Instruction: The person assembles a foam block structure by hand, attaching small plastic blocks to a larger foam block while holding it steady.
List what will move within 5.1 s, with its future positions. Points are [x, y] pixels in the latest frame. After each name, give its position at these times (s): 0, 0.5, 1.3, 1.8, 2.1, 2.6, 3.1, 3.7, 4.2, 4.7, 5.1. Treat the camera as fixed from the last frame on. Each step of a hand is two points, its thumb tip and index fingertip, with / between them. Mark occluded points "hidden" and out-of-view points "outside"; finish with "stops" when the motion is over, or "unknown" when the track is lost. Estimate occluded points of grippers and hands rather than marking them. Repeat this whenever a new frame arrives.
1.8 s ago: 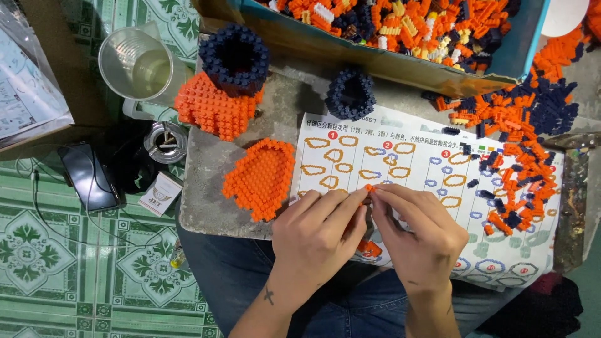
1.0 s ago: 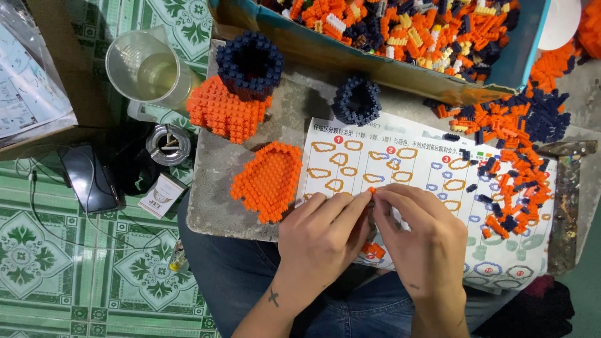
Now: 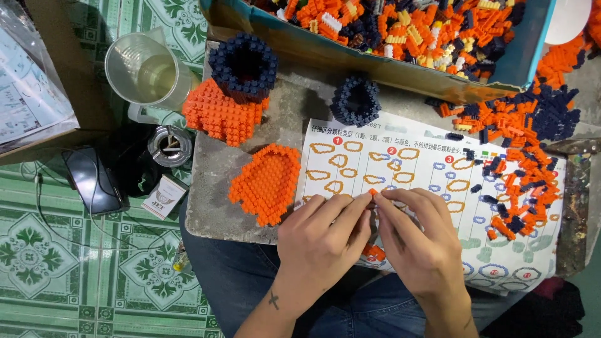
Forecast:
curved orange block assembly: [373, 251] [358, 200] [343, 202] [341, 201] [341, 200] [355, 196] [358, 196] [363, 198] [363, 197] [362, 198] [358, 251]
small orange block: hidden hidden hidden hidden hidden hidden [508, 156] [395, 197] [369, 191] stops
left hand: [360, 212]/[365, 192] [346, 206]/[357, 185] [344, 210]/[351, 199] [347, 211]/[363, 189] [345, 211]/[364, 189] [350, 208]/[365, 190] [350, 209]/[366, 191] [352, 209]/[363, 188] [352, 205]/[360, 187] [356, 212]/[361, 185] [355, 211]/[362, 185]
right hand: [380, 216]/[377, 197] [387, 211]/[384, 198] [387, 212]/[384, 199] [383, 210]/[381, 199] [384, 214]/[382, 196] [500, 202]/[508, 189] [511, 167]/[519, 152] [395, 205]/[400, 195] [376, 203]/[376, 190] [377, 204]/[374, 192] [373, 208]/[367, 188]

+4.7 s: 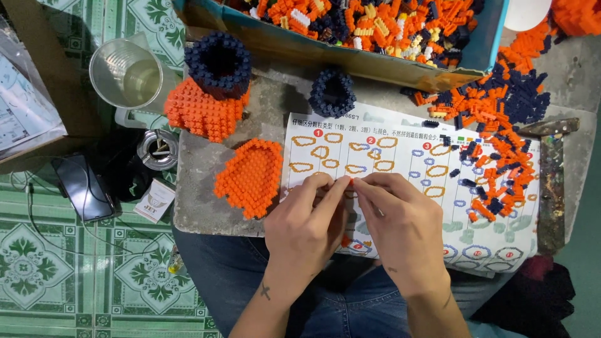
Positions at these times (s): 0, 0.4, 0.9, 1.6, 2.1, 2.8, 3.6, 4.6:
curved orange block assembly: [346, 190] [344, 241] [344, 241] [345, 239] [347, 190] [348, 189] [338, 212] [337, 218]
small orange block: hidden hidden hidden hidden hidden [491, 193] [476, 188] [367, 182]
right hand: [360, 195]/[357, 184] [357, 199]/[349, 180] [359, 199]/[355, 181] [361, 208]/[357, 185] [478, 209]/[490, 195] [493, 208]/[500, 192] [484, 202]/[495, 187] [374, 191]/[377, 181]

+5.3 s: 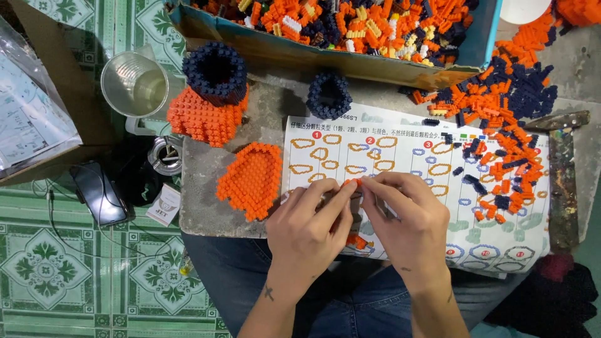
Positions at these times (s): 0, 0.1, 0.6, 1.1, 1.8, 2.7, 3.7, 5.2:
curved orange block assembly: [340, 221] [339, 220] [354, 239] stops
small orange block: hidden hidden hidden [497, 169] [492, 160] [372, 186] [369, 185] hidden
right hand: [366, 195]/[364, 180] [367, 196]/[364, 181] [367, 205]/[365, 181] [499, 183]/[507, 167] [495, 174]/[509, 159] [377, 197]/[380, 187] [377, 195]/[379, 186] [498, 178]/[509, 175]

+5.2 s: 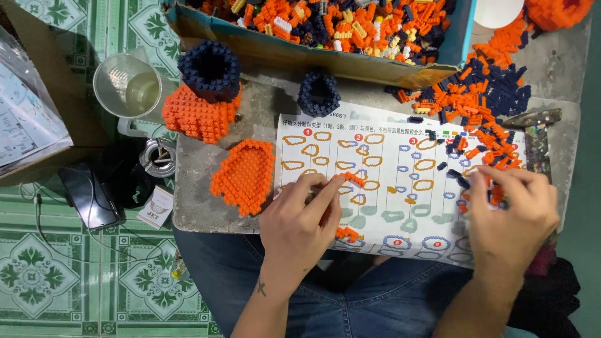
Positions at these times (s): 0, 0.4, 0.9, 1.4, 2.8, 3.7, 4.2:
curved orange block assembly: [345, 232] [349, 233] [350, 231] [334, 209] stops
small orange block: hidden hidden [476, 171] [395, 179] [358, 175] stops
right hand: [478, 174]/[488, 171] [484, 179]/[488, 170] [480, 180]/[486, 171] [401, 189]/[399, 177] [362, 180]/[364, 172] [366, 182]/[365, 169] [365, 180]/[363, 167]

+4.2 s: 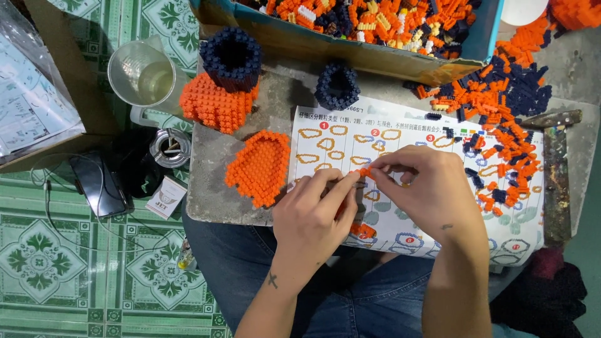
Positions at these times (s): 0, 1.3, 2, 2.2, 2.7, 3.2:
left hand: [345, 188]/[352, 172] [345, 194]/[352, 169] [351, 187]/[352, 170] [350, 185]/[349, 165] [346, 192]/[348, 172] [356, 205]/[355, 188]
right hand: [377, 179]/[375, 165] [375, 177]/[373, 162] [374, 175]/[374, 166] [375, 175]/[375, 164] [373, 181]/[372, 170] [383, 194]/[375, 174]

